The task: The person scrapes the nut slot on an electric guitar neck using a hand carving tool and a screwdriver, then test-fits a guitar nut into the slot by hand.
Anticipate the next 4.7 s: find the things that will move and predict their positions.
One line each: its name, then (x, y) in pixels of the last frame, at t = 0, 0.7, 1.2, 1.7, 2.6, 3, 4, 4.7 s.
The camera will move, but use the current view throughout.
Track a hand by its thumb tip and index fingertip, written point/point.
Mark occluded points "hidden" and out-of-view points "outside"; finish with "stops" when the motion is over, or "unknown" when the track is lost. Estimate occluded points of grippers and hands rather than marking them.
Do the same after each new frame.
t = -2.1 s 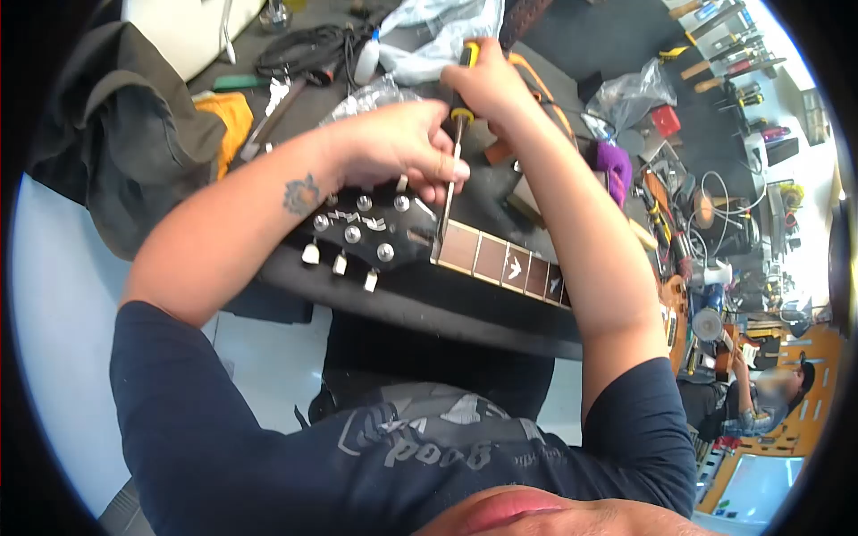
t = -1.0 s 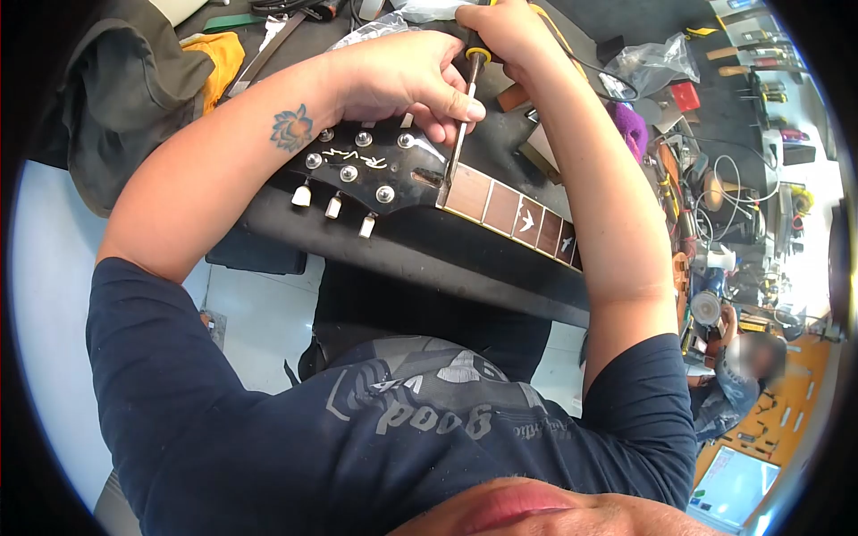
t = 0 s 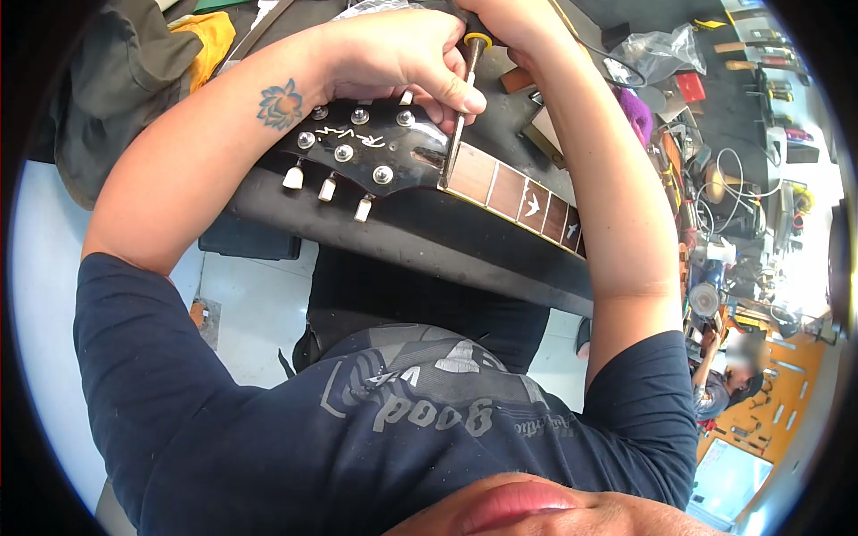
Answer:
yellow and black screwdriver: (477, 40) (635, 168) (618, 397) (592, 469) (531, 314) (542, 317) (549, 319) (552, 330)
left hand: (474, 116)/(454, 115) (389, 306)/(448, 186) unknown
right hand: outside (666, 137)/(657, 36) unknown

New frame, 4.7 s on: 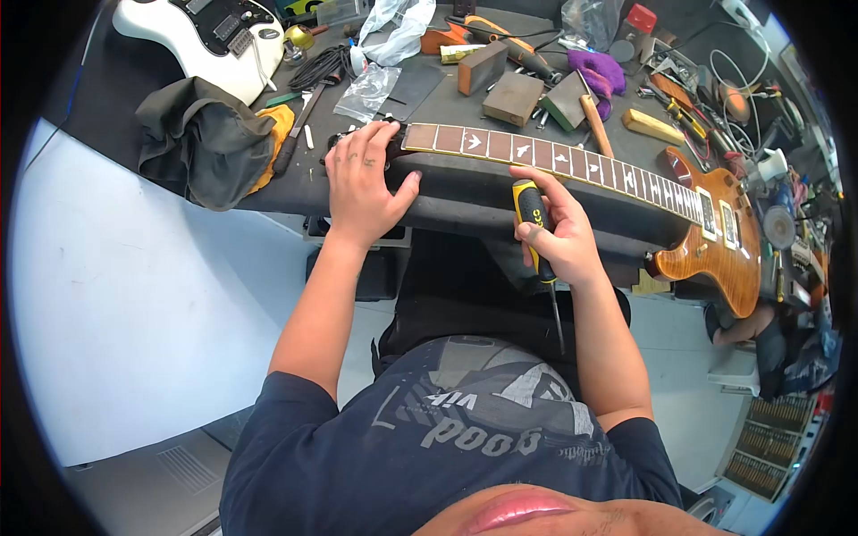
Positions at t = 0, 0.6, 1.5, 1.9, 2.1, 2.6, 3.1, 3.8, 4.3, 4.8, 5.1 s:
yellow and black screwdriver: (538, 239) (532, 239) (612, 32) (592, 77) stops
white guitar nut: (308, 137) (308, 137) (308, 137) (308, 137) (308, 137) (345, 142) (400, 152) (400, 151) (402, 148) (404, 141) (406, 136)
left hand: (412, 174)/(401, 123) (413, 174)/(409, 121) (409, 178)/(393, 131) (410, 177)/(395, 132) (389, 163)/(371, 127) (308, 128)/(300, 127) (400, 167)/(394, 148) (402, 162)/(398, 145) (404, 166)/(399, 140) (402, 167)/(402, 133) (396, 160)/(393, 139)
right hand: (521, 231)/(511, 170) (516, 231)/(506, 171) (651, 41)/(645, 43) (615, 39)/(636, 51) (687, 99)/(680, 76) outside (690, 517)/(679, 524) (522, 182)/(526, 146) (521, 180)/(524, 146) (525, 182)/(524, 146) (527, 185)/(523, 146)

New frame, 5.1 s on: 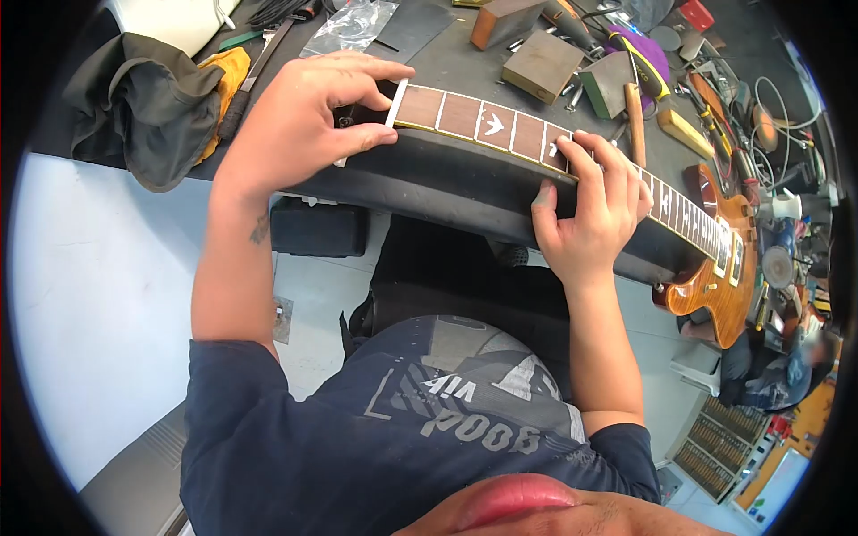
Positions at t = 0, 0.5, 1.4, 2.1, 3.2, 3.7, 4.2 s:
left hand: (379, 135)/(378, 106) (381, 139)/(387, 97) (377, 133)/(390, 93) (382, 140)/(386, 106) (389, 138)/(396, 99) (386, 137)/(389, 93) (387, 144)/(381, 97)

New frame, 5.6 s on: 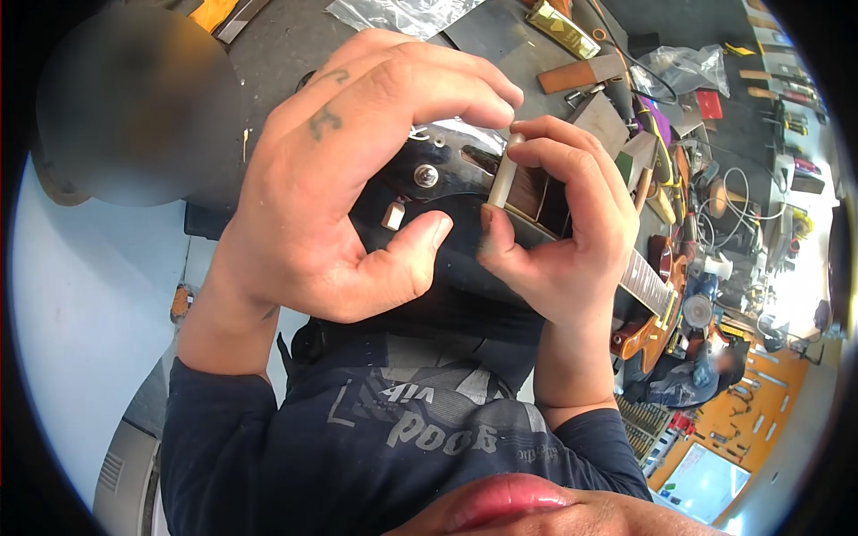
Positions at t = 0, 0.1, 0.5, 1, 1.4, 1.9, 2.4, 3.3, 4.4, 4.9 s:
white guitar nut: (505, 170) (507, 171) (508, 171) (522, 168) (510, 169) (532, 174) (510, 168) (608, 129) stops
wooden-handled carving tool: (642, 189) (642, 189) (642, 189) (642, 189) (642, 189) (642, 189) (642, 189) (642, 189) (676, 184) (673, 199)
left hand: (390, 211)/(484, 107) (391, 215)/(484, 105) (390, 216)/(477, 98) (394, 224)/(478, 104) (397, 232)/(482, 108) (401, 236)/(479, 110) (391, 227)/(475, 108) (243, 40)/(228, 28) (290, 100)/(275, 60) (293, 108)/(284, 74)
right hand: (492, 203)/(521, 150) (490, 204)/(527, 147) (484, 204)/(542, 139) (494, 205)/(534, 156) (491, 206)/(520, 153) (500, 206)/(543, 155) (496, 208)/(529, 154) (574, 293)/(589, 297) (672, 206)/(670, 215) (611, 161)/(620, 132)

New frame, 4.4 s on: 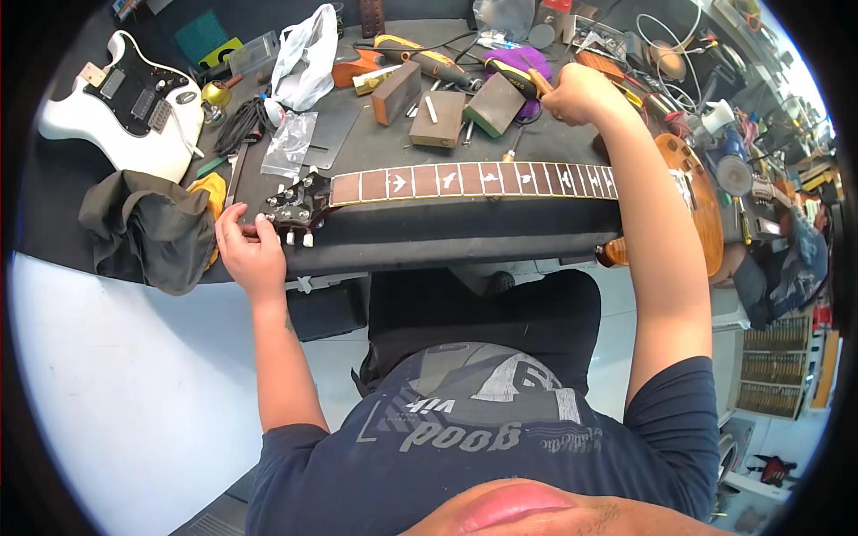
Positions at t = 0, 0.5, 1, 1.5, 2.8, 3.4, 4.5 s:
wooden-handled carving tool: (542, 84) (561, 96) (561, 96) (561, 96) (561, 96) (561, 96) (391, 238)
right hand: (548, 102)/(566, 109) (449, 124)/(447, 101) (436, 205)/(446, 165) (446, 203)/(446, 160) (454, 197)/(448, 158) (453, 207)/(446, 163) (351, 272)/(340, 257)

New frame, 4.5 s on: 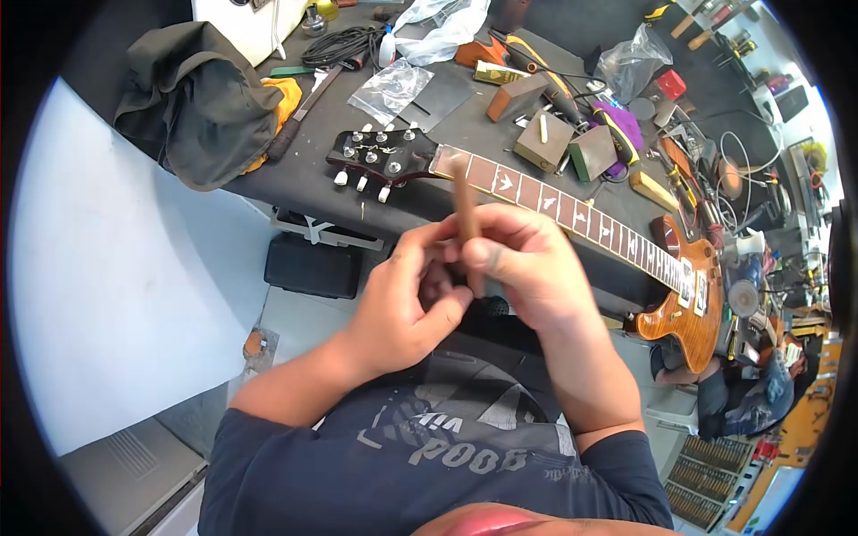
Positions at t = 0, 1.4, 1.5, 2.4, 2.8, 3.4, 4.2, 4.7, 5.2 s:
wooden-handled carving tool: (468, 230) (443, 264) (450, 265) (461, 243) (465, 239) (470, 221) (471, 224) (472, 216) (472, 215)
left hand: (462, 295)/(455, 224) (442, 272)/(442, 208) (444, 272)/(444, 209) (431, 256)/(436, 198) (432, 259)/(433, 201) (431, 252)/(433, 195) (432, 253)/(432, 196) (434, 248)/(434, 190) (427, 247)/(430, 189)
right hand: (468, 254)/(446, 231) (457, 187)/(471, 157) (454, 193)/(466, 158) (455, 197)/(465, 157) (458, 204)/(436, 158) (468, 206)/(434, 161) (468, 199)/(434, 161) (463, 191)/(437, 161) (463, 191)/(438, 161)

